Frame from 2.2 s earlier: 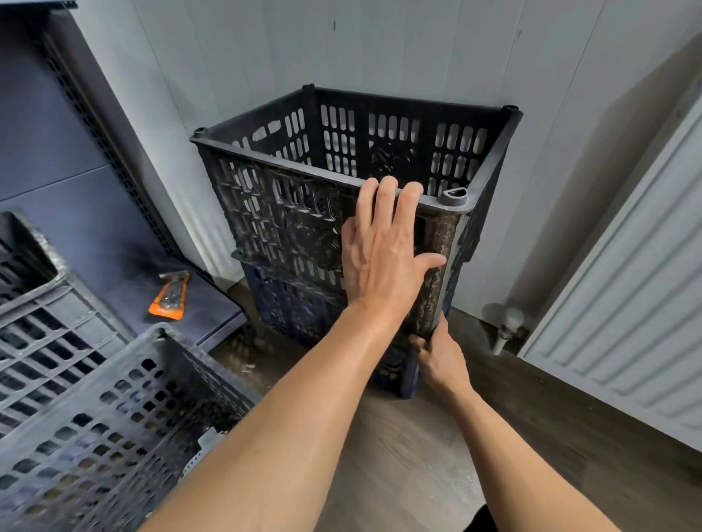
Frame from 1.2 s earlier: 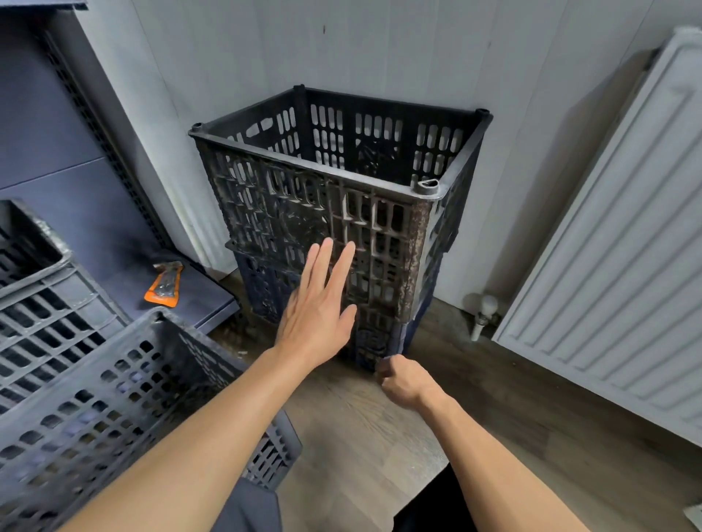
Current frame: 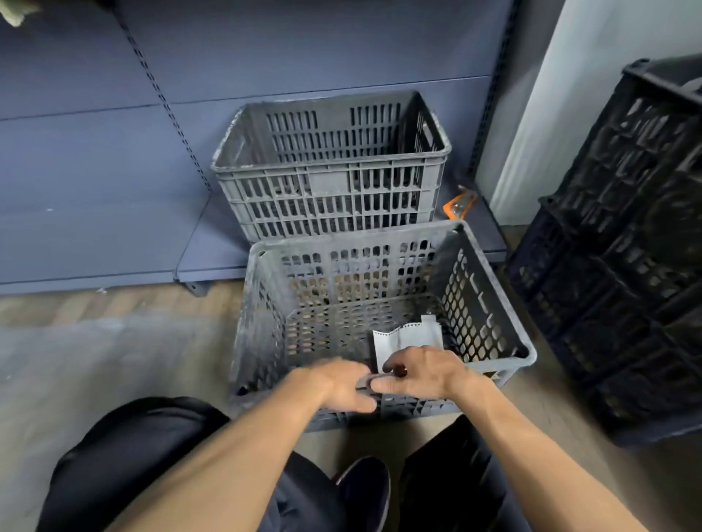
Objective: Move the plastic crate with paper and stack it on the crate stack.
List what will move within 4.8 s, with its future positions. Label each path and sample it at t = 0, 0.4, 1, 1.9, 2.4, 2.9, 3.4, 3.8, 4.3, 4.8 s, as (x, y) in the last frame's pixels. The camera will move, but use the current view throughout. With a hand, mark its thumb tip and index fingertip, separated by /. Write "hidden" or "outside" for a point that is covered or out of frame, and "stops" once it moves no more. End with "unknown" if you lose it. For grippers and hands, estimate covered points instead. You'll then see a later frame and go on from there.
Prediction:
gray plastic crate with paper: (373, 318) (369, 310) (365, 292) hidden hidden hidden hidden hidden hidden hidden
left hand: (375, 401)/(357, 393) (381, 384)/(378, 382) (368, 389)/(376, 389) unknown
right hand: (370, 385)/(386, 375) (387, 376)/(383, 363) (407, 379)/(397, 378) unknown

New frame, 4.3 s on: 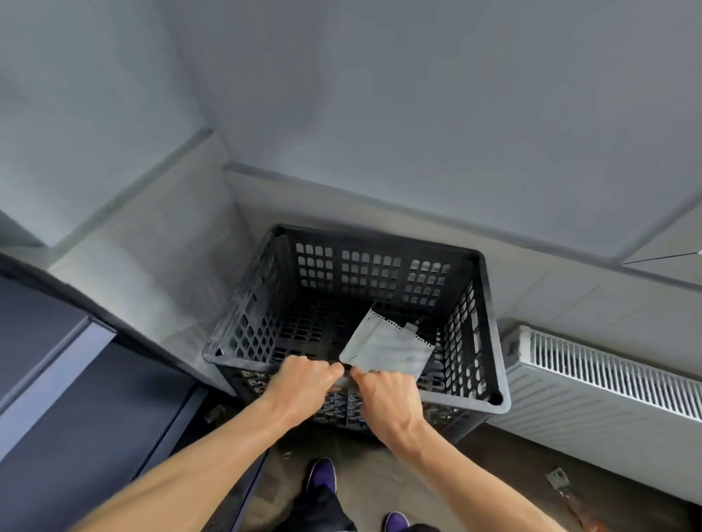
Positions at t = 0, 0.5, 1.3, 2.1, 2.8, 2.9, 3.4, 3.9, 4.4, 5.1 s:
gray plastic crate with paper: (362, 329) (359, 328) (357, 322) (348, 307) (348, 301) (349, 300) (346, 301) (352, 303) (351, 302) (369, 304)
left hand: (319, 374)/(333, 365) (305, 379)/(314, 374) (313, 384)/(310, 382) (319, 390)/(323, 396) (301, 371)/(296, 374) (300, 370)/(293, 372) (290, 373)/(288, 374) (298, 374)/(299, 375) (301, 379)/(307, 381) (237, 377)/(248, 355)
right hand: (374, 385)/(359, 371) (354, 386)/(341, 372) (399, 404)/(401, 396) (443, 425)/(435, 414) (432, 415)/(429, 402) (430, 417)/(427, 403) (427, 418)/(424, 403) (426, 421)/(426, 404) (433, 422)/(432, 411) (366, 407)/(364, 386)

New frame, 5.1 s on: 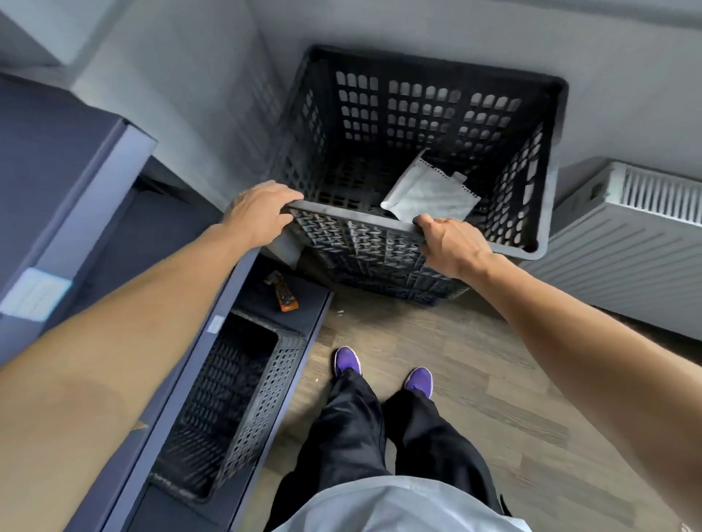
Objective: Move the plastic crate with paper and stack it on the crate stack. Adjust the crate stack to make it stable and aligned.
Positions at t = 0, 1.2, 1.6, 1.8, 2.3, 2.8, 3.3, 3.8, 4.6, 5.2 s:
gray plastic crate with paper: (417, 165) (450, 156) (449, 149) (452, 151) (431, 153) (431, 153) (412, 116) (413, 120) (405, 129) (421, 149)
left hand: (288, 215)/(297, 195) (292, 210)/(299, 204) (277, 219)/(287, 184) (281, 231)/(282, 187) (318, 275)/(315, 248) (323, 267)/(325, 264) (321, 247)/(325, 255) (323, 246)/(324, 253) (345, 251)/(351, 251) (337, 249)/(346, 254)
right hand: (425, 242)/(421, 223) (383, 226)/(391, 225) (384, 226)/(394, 225) (383, 229)/(392, 219) (361, 286)/(347, 257) (351, 287)/(348, 273) (345, 273)/(344, 259) (356, 272)/(348, 254) (363, 283)/(353, 264) (369, 275)/(361, 258)

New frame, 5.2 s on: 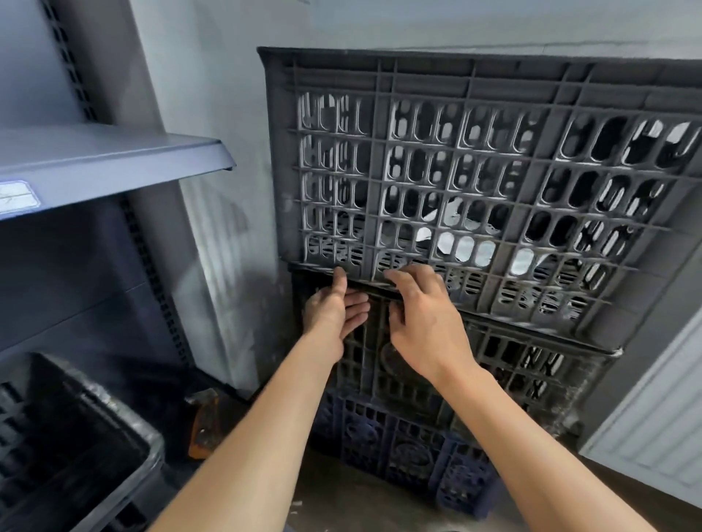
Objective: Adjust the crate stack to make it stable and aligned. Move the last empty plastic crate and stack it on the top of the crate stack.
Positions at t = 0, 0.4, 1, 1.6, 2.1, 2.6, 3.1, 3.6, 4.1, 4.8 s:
gray plastic crate with paper: (466, 192) (460, 190) (460, 190) (456, 188) (455, 193) (463, 191) (497, 54) stops
empty dark gray slotted crate: (66, 450) (66, 450) (66, 450) (66, 450) (66, 450) (66, 450) (66, 450) (66, 450) outside outside
left hand: (345, 268)/(356, 288) (341, 266)/(352, 286) (341, 264)/(353, 284) (342, 263)/(351, 282) (352, 268)/(360, 287) (355, 282)/(359, 298) (344, 337)/(352, 345) (104, 463)/(121, 468) outside outside
right hand: (400, 305)/(389, 268) (398, 307)/(387, 279) (404, 314)/(391, 276) (400, 315)/(390, 278) (392, 323)/(390, 281) (386, 338)/(387, 285) (359, 389)/(345, 349) (149, 486)/(122, 452) outside outside

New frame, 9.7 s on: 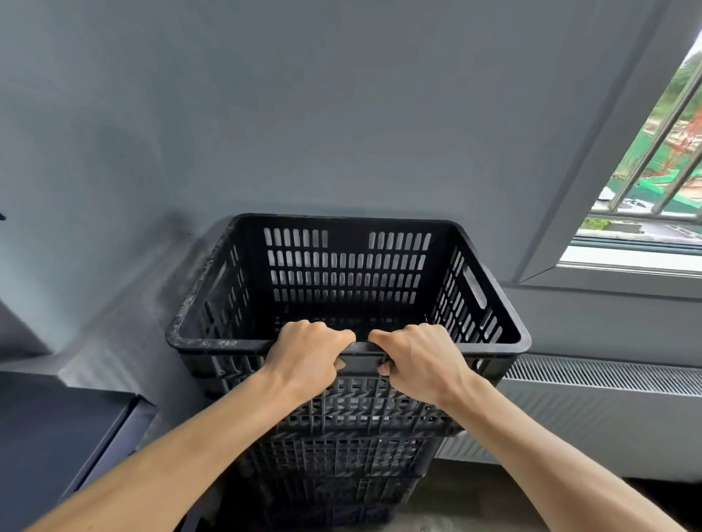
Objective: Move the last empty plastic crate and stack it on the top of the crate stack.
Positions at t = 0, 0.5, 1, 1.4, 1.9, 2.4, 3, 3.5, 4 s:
empty dark gray slotted crate: (349, 316) (336, 310) (336, 316) (345, 322) (356, 319) (354, 318) (363, 329) (363, 328) (370, 334)
left hand: (341, 347)/(343, 345) (333, 345)/(334, 337) (373, 355)/(355, 344) (376, 350)/(367, 344) (380, 351)/(369, 337) (375, 350)/(363, 341) (386, 370)/(382, 347) (395, 356)/(378, 344) (393, 370)/(376, 341)
right hand: (378, 356)/(372, 335) (366, 352)/(369, 334) (390, 367)/(411, 354) (436, 362)/(438, 346) (438, 350)/(421, 319) (436, 353)/(420, 323) (450, 371)/(453, 360) (428, 359)/(447, 352) (428, 366)/(449, 355)

